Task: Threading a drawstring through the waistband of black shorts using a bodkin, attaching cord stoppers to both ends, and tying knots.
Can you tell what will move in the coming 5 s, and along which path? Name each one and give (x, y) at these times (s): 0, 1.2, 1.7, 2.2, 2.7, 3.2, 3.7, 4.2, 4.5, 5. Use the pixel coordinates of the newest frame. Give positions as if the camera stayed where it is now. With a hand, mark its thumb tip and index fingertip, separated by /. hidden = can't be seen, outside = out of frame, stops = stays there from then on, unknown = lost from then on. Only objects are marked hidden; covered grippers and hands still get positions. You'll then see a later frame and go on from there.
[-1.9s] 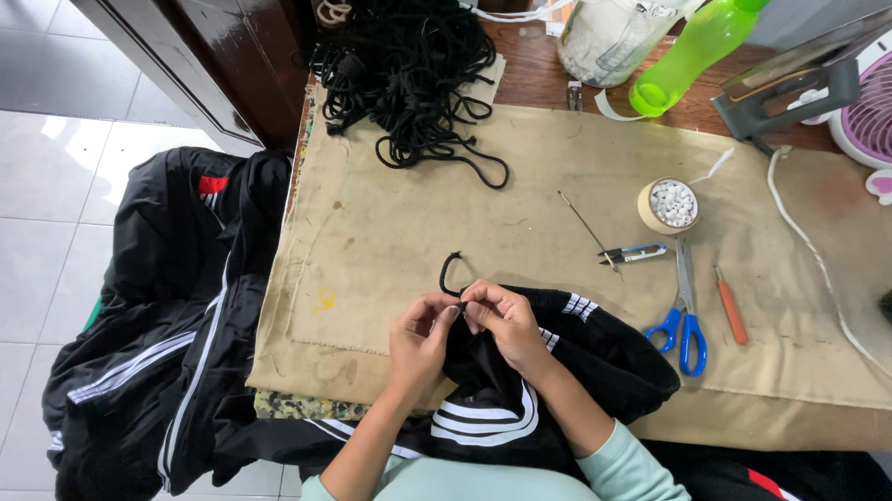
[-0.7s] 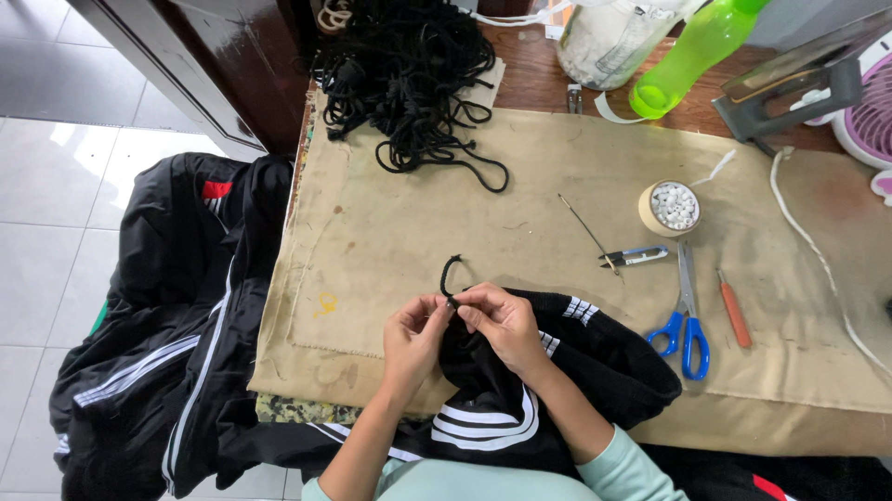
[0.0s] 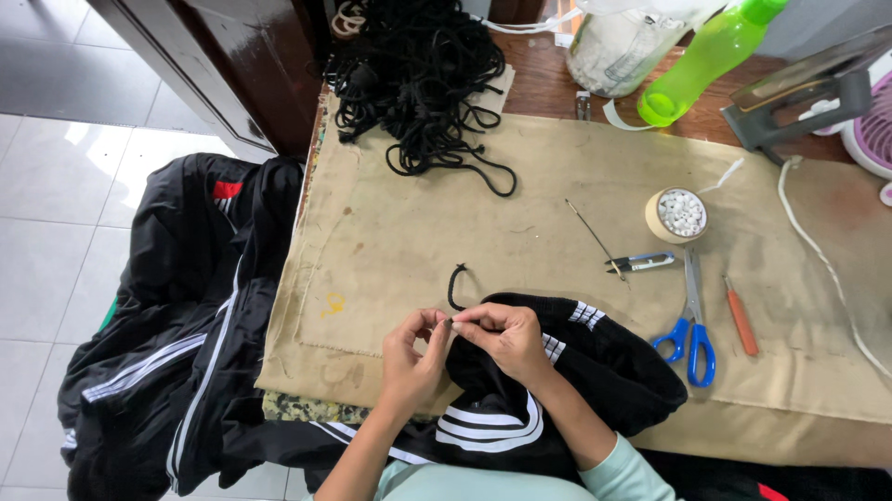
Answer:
black shorts with white stripes: (544, 387) (552, 370) stops
black drawstring: (454, 309) (474, 243) (482, 242) (486, 249) (493, 248) (495, 238) (493, 244) (494, 248) (489, 247) (486, 247)
left hand: (447, 323)/(450, 326) (463, 221)/(462, 213) (468, 229)/(488, 218) (474, 230)/(489, 227) (487, 236)/(485, 233) (490, 232)/(491, 228) (486, 238)/(483, 251) (488, 254)/(482, 247) (488, 261)/(478, 250) (495, 243)/(496, 218)
right hand: (456, 326)/(455, 319) (525, 260)/(523, 259) (704, 208)/(706, 201) (683, 206)/(689, 199) (498, 228)/(491, 230) (482, 258)/(495, 236) (496, 234)/(500, 240) (496, 235)/(505, 249) stops

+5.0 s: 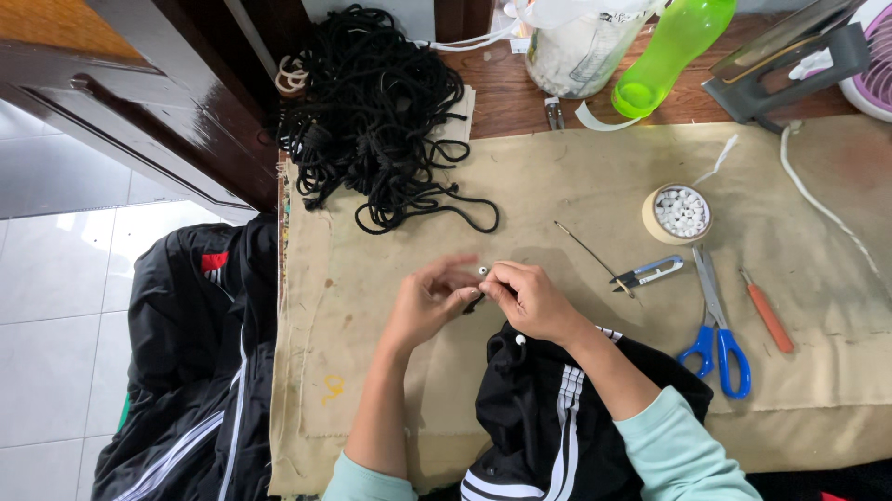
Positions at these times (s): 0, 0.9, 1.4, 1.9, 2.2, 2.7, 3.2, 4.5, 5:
black drawstring: (475, 299) (483, 303) (483, 299) (484, 296) (484, 294) (484, 292) (488, 289) (497, 283) (502, 289)
left hand: (483, 294)/(480, 264) (488, 314)/(481, 302) (486, 309)/(477, 302) (478, 305)/(473, 298) (484, 304)/(476, 292) (475, 291)/(485, 292) (489, 297)/(488, 289) (500, 287)/(499, 280) (497, 285)/(495, 276)

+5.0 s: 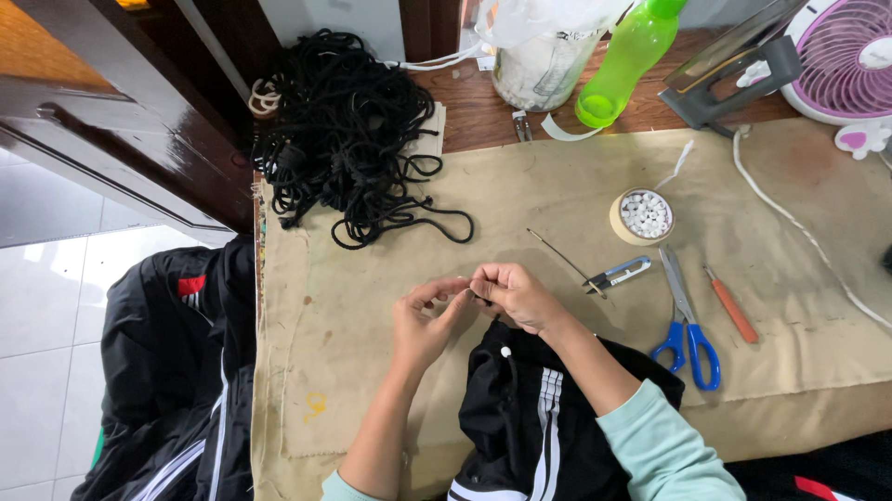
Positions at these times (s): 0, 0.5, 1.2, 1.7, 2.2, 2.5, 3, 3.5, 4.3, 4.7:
black drawstring: (477, 296) (484, 303) (486, 308) (498, 310) (491, 307) (490, 312) (486, 312) stops
left hand: (472, 292)/(469, 285) (464, 289)/(466, 291) (454, 283)/(451, 312) (464, 286)/(460, 270) (455, 281)/(452, 265) (460, 280)/(459, 272) (461, 281)/(459, 274) (465, 283)/(462, 276) (470, 284)/(469, 280) (467, 286)/(468, 284)
right hand: (466, 282)/(473, 297) (465, 283)/(476, 295) (463, 297)/(457, 292) (483, 279)/(481, 275) (475, 281)/(474, 278) (473, 282)/(472, 279) (471, 280)/(471, 279) (465, 283)/(475, 276) (466, 290)/(481, 284) (560, 252)/(562, 251)

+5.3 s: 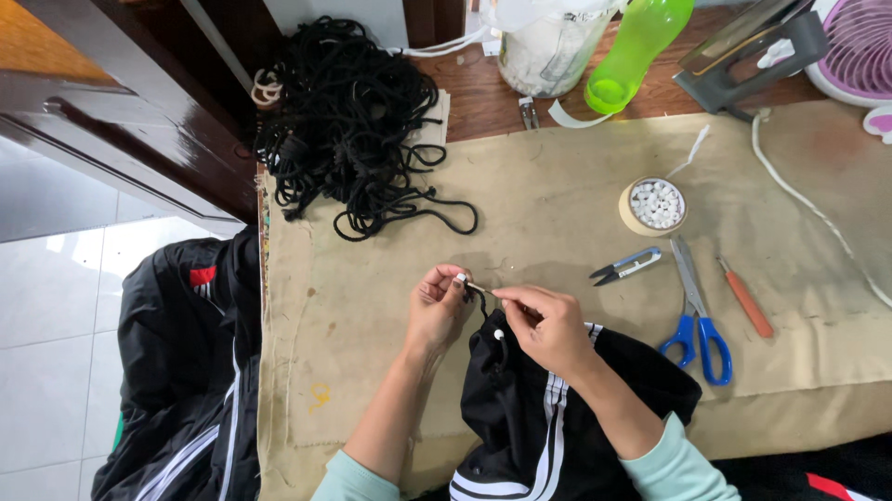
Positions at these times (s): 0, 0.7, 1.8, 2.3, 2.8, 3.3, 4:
black drawstring: (481, 302) (483, 305) (475, 307) (478, 313) (476, 301) (467, 307) (461, 303)
white cord stopper: (460, 278) (463, 281) (462, 285) (468, 292) (467, 282) (449, 278) (441, 272)
thin metal bodkin: (499, 295) (504, 299) (496, 306) (491, 307) (493, 296) (482, 295) (555, 267)
left hand: (463, 278)/(463, 274) (469, 280)/(468, 274) (462, 281)/(469, 280) (470, 289)/(477, 288) (466, 282)/(465, 272) (443, 272)/(444, 277) (434, 265)/(437, 269)
right hand: (510, 296)/(490, 291) (508, 298)/(489, 294) (491, 305)/(484, 300) (489, 303)/(479, 297) (490, 296)/(473, 282) (495, 298)/(471, 291) (436, 280)/(437, 271)

